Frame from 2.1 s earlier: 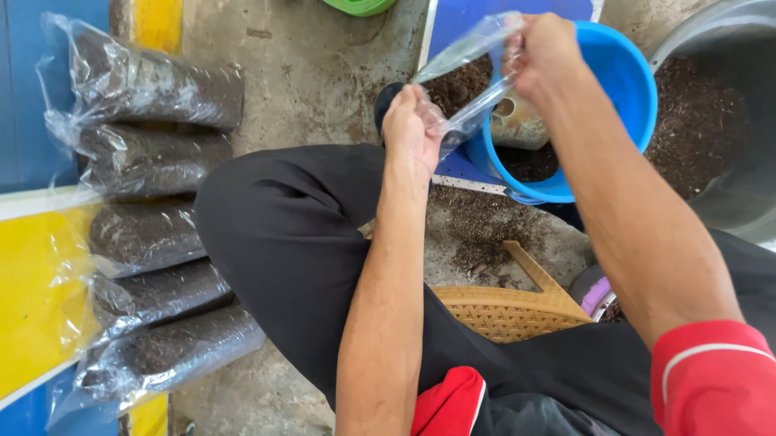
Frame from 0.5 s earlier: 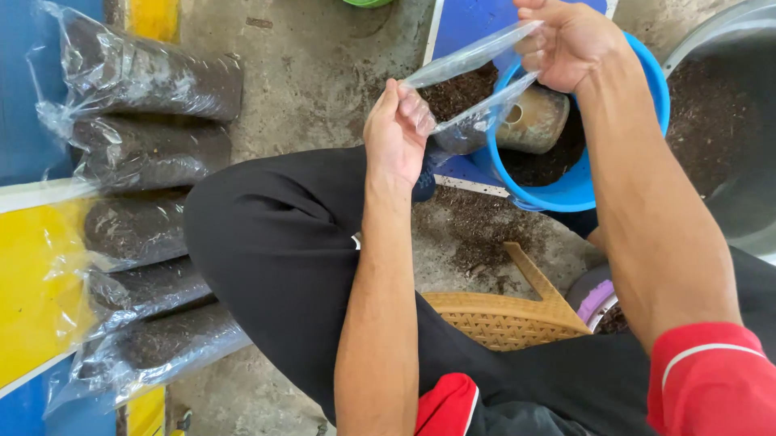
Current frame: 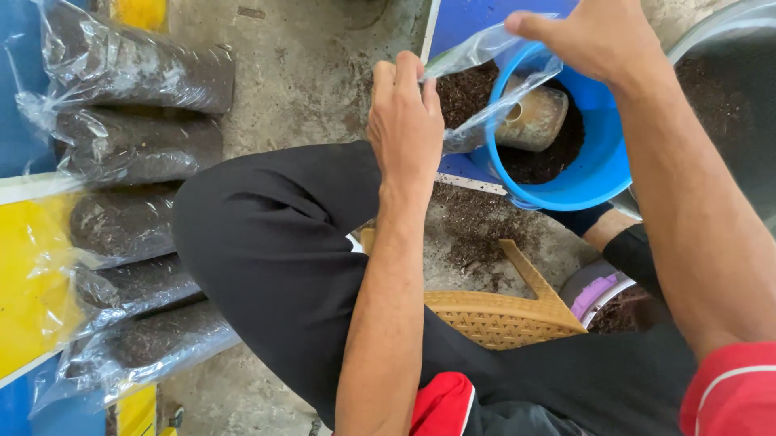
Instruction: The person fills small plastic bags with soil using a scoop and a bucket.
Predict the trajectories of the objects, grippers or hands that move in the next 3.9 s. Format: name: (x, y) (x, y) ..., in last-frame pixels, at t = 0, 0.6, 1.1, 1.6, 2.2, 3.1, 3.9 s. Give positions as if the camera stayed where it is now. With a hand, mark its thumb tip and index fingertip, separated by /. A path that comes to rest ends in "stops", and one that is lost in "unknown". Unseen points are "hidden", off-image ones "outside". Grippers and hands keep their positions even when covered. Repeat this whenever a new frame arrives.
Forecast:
worn yellow-green scoop with handle: (531, 116) (531, 116) (531, 116) (531, 116) (554, 103) (552, 141) (559, 145)
left hand: (432, 78)/(419, 72) (433, 67)/(408, 60) (426, 67)/(410, 74) (435, 67)/(413, 74) (438, 65)/(415, 73) (540, 173)/(496, 185) (519, 167)/(510, 174)
right hand: (526, 8)/outside (527, 30)/(538, 3) (522, 154)/(511, 141) (534, 151)/(547, 87) (512, 123)/(517, 93) (606, 207)/(615, 182) (619, 143)/(622, 131)

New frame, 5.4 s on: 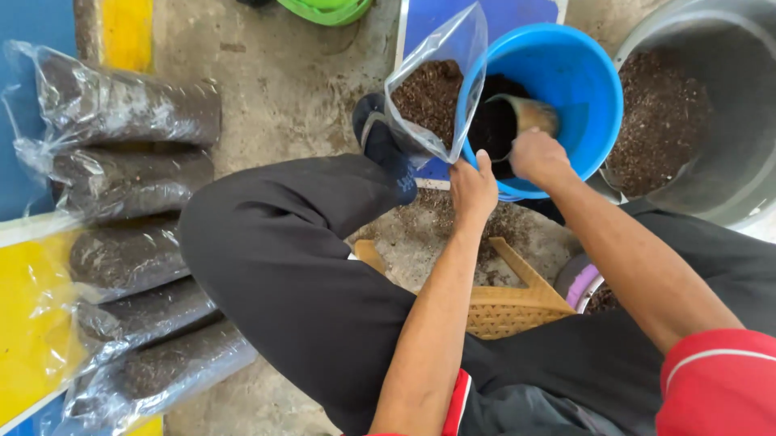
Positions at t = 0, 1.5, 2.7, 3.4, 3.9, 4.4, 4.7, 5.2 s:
open clear plastic bag of soil: (430, 94) (430, 94) (443, 87) (441, 78) (437, 81) (437, 80) (440, 76) (439, 73)
worn yellow-green scoop with handle: (515, 124) (511, 126) (536, 112) (595, 28) (531, 10) (548, 3) (581, 11) (534, 15)
left hand: (484, 155)/(468, 160) (502, 158)/(488, 186) (404, 78)/(402, 51) (403, 97)/(392, 47) (408, 98)/(386, 35) (406, 97)/(385, 34) (410, 98)/(387, 31) (412, 97)/(386, 26)
right hand: (514, 149)/(531, 140) (542, 141)/(553, 153) (567, 145)/(563, 157) (624, 116)/(619, 108) (572, 105)/(583, 69) (594, 100)/(596, 73) (622, 119)/(611, 91) (562, 119)/(585, 74)

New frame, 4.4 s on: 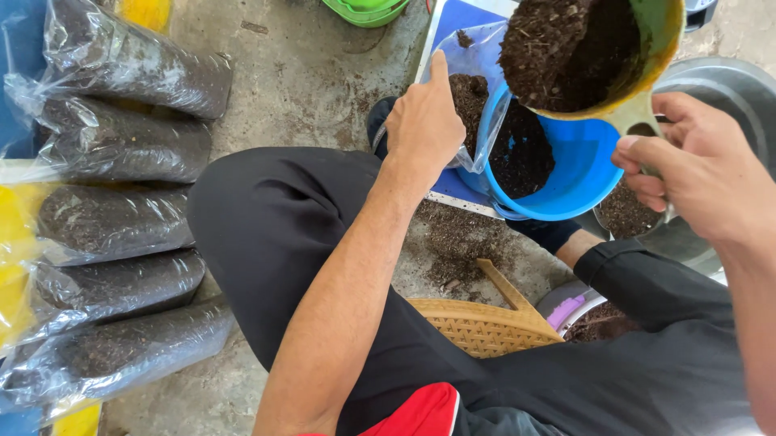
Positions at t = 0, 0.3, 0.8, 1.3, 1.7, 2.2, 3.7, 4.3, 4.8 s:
open clear plastic bag of soil: (470, 102) (475, 99) (475, 96) (470, 92) (472, 94) (474, 104) (480, 98) (480, 130) (480, 109)
worn yellow-green scoop with handle: (594, 48) (624, 60) (587, 55) (564, 60) (556, 63) (550, 64) (561, 59) (538, 69) (554, 66)
left hand: (439, 112)/(429, 49) (443, 114)/(432, 47) (444, 113)/(432, 42) (448, 116)/(434, 43) (449, 114)/(435, 46) (449, 113)/(435, 41) (450, 106)/(437, 38) (461, 94)/(442, 42) (447, 102)/(435, 33)
right hand: (625, 144)/(627, 120) (649, 165)/(639, 138) (597, 155)/(623, 117) (562, 160)/(590, 120) (549, 165)/(577, 126) (541, 172)/(569, 130) (538, 162)/(567, 120) (534, 169)/(549, 134) (537, 166)/(559, 129)

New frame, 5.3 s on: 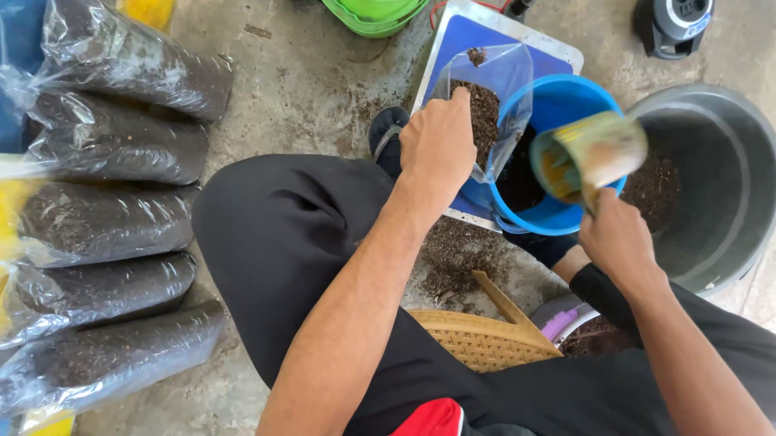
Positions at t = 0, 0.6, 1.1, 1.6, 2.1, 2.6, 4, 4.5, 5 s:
open clear plastic bag of soil: (483, 115) (484, 130) (477, 124) (479, 121) (485, 125) (488, 127) (474, 134) (475, 130) (475, 124)
worn yellow-green scoop with handle: (588, 155) (523, 167) (523, 167) (523, 167) (523, 167) (528, 156) (546, 173) (541, 152) (725, 218)
left hand: (456, 131)/(458, 99) (460, 84)/(440, 63) (449, 87)/(431, 65) (437, 92)/(433, 86) (442, 99)/(432, 101) (450, 106)/(434, 111) (444, 109)/(430, 112) (444, 110)/(429, 115) (441, 105)/(428, 108)
right hand: (588, 212)/(606, 197) (507, 80)/(523, 30) (537, 81)/(549, 73) (537, 108)/(549, 104) (559, 126)/(572, 124) (516, 169)/(547, 121) (572, 239)/(573, 216) (591, 214)/(588, 192) (716, 261)/(755, 246)

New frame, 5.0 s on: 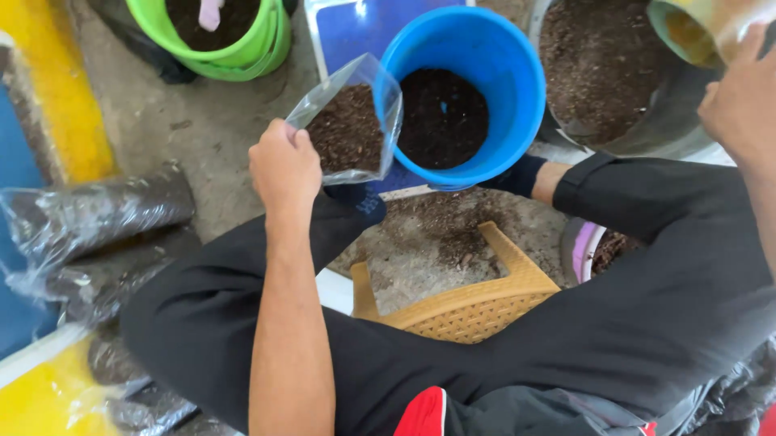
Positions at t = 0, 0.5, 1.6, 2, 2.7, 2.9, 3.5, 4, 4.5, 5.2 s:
open clear plastic bag of soil: (347, 127) (346, 126) (354, 129) (372, 134) (424, 137) (434, 146) (419, 150) (425, 172) stops
blue plastic bucket: (458, 97) (458, 84) (454, 16) (454, 16) (454, 16) (454, 16) (454, 16) (454, 16) (476, 11) (484, 23)
worn yellow-green scoop with handle: (703, 27) (602, 116) stops
left hand: (303, 134)/(297, 142) (293, 134)/(293, 145) (296, 131)/(296, 140) (308, 126)/(310, 132) (372, 130)/(364, 136) (383, 137)/(365, 114) (388, 151)/(374, 125) (396, 5)/(356, 33) (380, 25)/(379, 21) (429, 16)/outside
right hand: (707, 87)/(744, 45) (515, 111)/(512, 106) (369, 84)/(409, 56) (439, 74)/(435, 92) (501, 104)/(508, 105) (479, 129)/(489, 104) (434, 207)/(408, 100) outside (476, 92)/(487, 75) (449, 104)/(445, 112)

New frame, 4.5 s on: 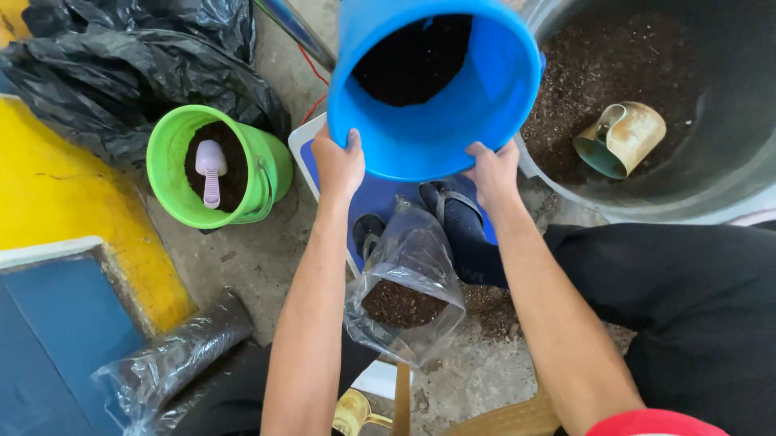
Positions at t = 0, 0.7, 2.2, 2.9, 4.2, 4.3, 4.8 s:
blue plastic bucket: (434, 82) (452, 82) (432, 81) (472, 81) (339, 132) (304, 152) (260, 182)
worn yellow-green scoop with handle: (621, 139) (621, 139) (621, 139) (621, 139) hidden hidden (660, 69)
left hand: (352, 133)/(350, 128) (387, 115)/(373, 58) (370, 101)/(397, 33) (410, 87)/(387, 45) (296, 212)/(294, 168) (241, 238)/(249, 207) unknown
right hand: (470, 147)/(478, 122) (454, 153)/(457, 155) (481, 126)/(486, 121) (473, 143)/(469, 136) unknown

